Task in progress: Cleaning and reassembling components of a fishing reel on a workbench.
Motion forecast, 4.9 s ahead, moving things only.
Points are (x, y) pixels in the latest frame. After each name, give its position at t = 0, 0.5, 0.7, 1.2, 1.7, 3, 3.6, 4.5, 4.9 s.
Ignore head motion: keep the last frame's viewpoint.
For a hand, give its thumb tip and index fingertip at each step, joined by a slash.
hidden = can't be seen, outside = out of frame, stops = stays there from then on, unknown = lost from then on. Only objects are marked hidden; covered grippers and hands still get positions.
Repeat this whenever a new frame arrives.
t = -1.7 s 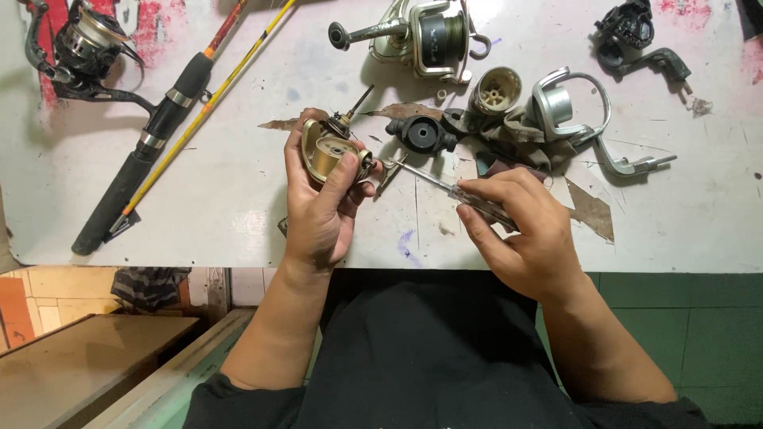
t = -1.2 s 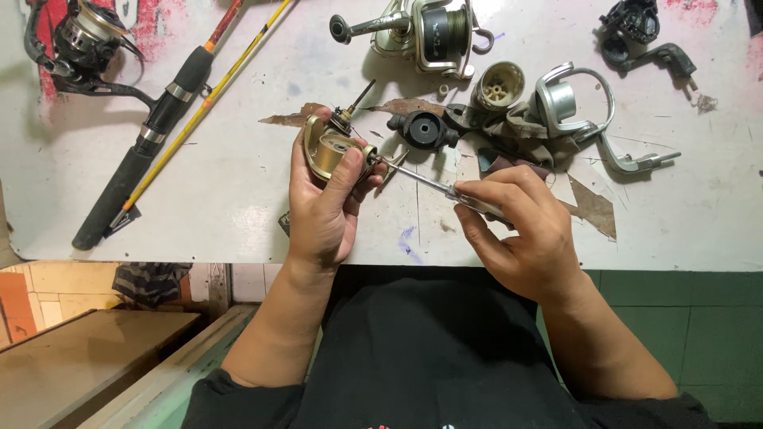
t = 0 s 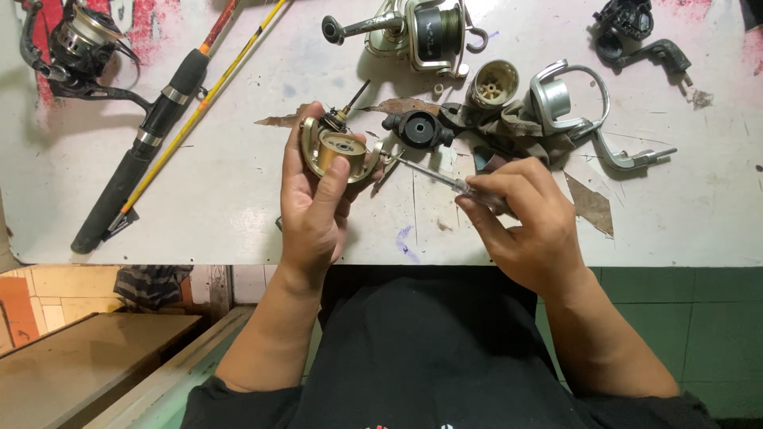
gold reel rotor: (340, 154) (337, 155) (338, 155) (337, 154) (338, 153) (334, 159) (364, 155) (346, 166) (348, 163)
clear-handled screwdriver: (463, 187) (458, 185) (456, 187) (455, 183) (457, 180) (468, 173) (459, 185) (458, 195) (456, 198)
left hand: (338, 161)/(311, 110) (340, 164)/(304, 109) (341, 166)/(303, 110) (340, 164)/(303, 107) (344, 165)/(304, 109) (360, 177)/(297, 117) (374, 171)/(364, 126) (378, 184)/(351, 141) (386, 184)/(361, 150)
right hand: (464, 191)/(469, 179) (458, 193)/(464, 176) (464, 188)/(460, 178) (454, 199)/(476, 173) (459, 193)/(479, 165) (470, 182)/(473, 166) (458, 201)/(457, 179) (460, 206)/(457, 189) (466, 203)/(455, 194)

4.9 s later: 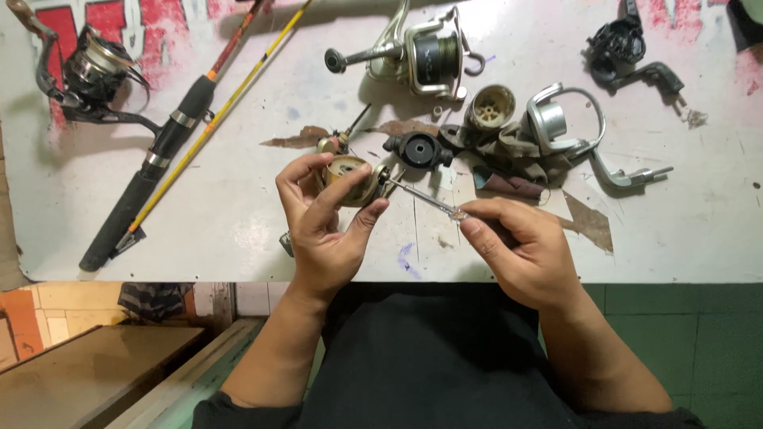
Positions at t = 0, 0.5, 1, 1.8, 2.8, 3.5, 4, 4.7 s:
gold reel rotor: (352, 180) (354, 179) (354, 178) (360, 186) (375, 191) (379, 194) (378, 193) (384, 197)
clear-handled screwdriver: (457, 213) (452, 212) (458, 210) (464, 210) (457, 203) (453, 203) (446, 199) (524, 203)
left hand: (389, 200)/(365, 168) (393, 198)/(378, 169) (393, 195)/(381, 171) (392, 202)/(386, 179) (407, 206)/(402, 185) (410, 209)/(405, 187) (410, 207)/(403, 184) (415, 213)/(408, 190)
right hand: (465, 218)/(455, 209) (468, 211)/(451, 215) (458, 218)/(456, 204) (449, 215)/(460, 201) (449, 206)/(450, 193) (447, 197)/(449, 192) (443, 193)/(445, 190) (430, 197)/(426, 189)

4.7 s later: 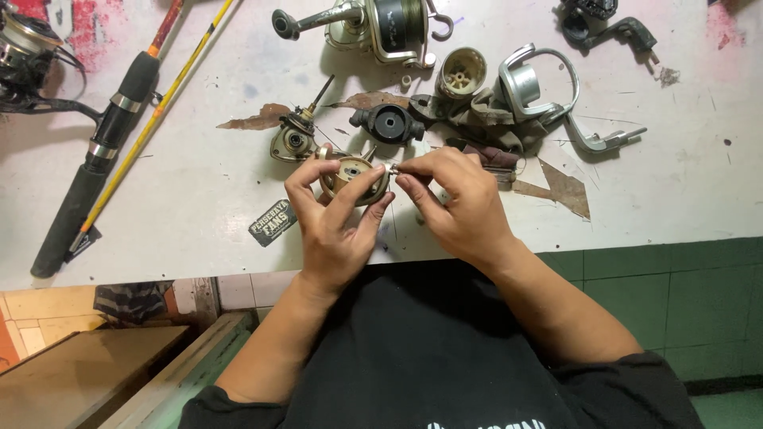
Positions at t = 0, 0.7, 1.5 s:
gold reel rotor: (354, 178) (365, 183) (373, 187)
right hand: (402, 174)/(398, 166) (405, 179)/(405, 175) (399, 195)/(403, 183)

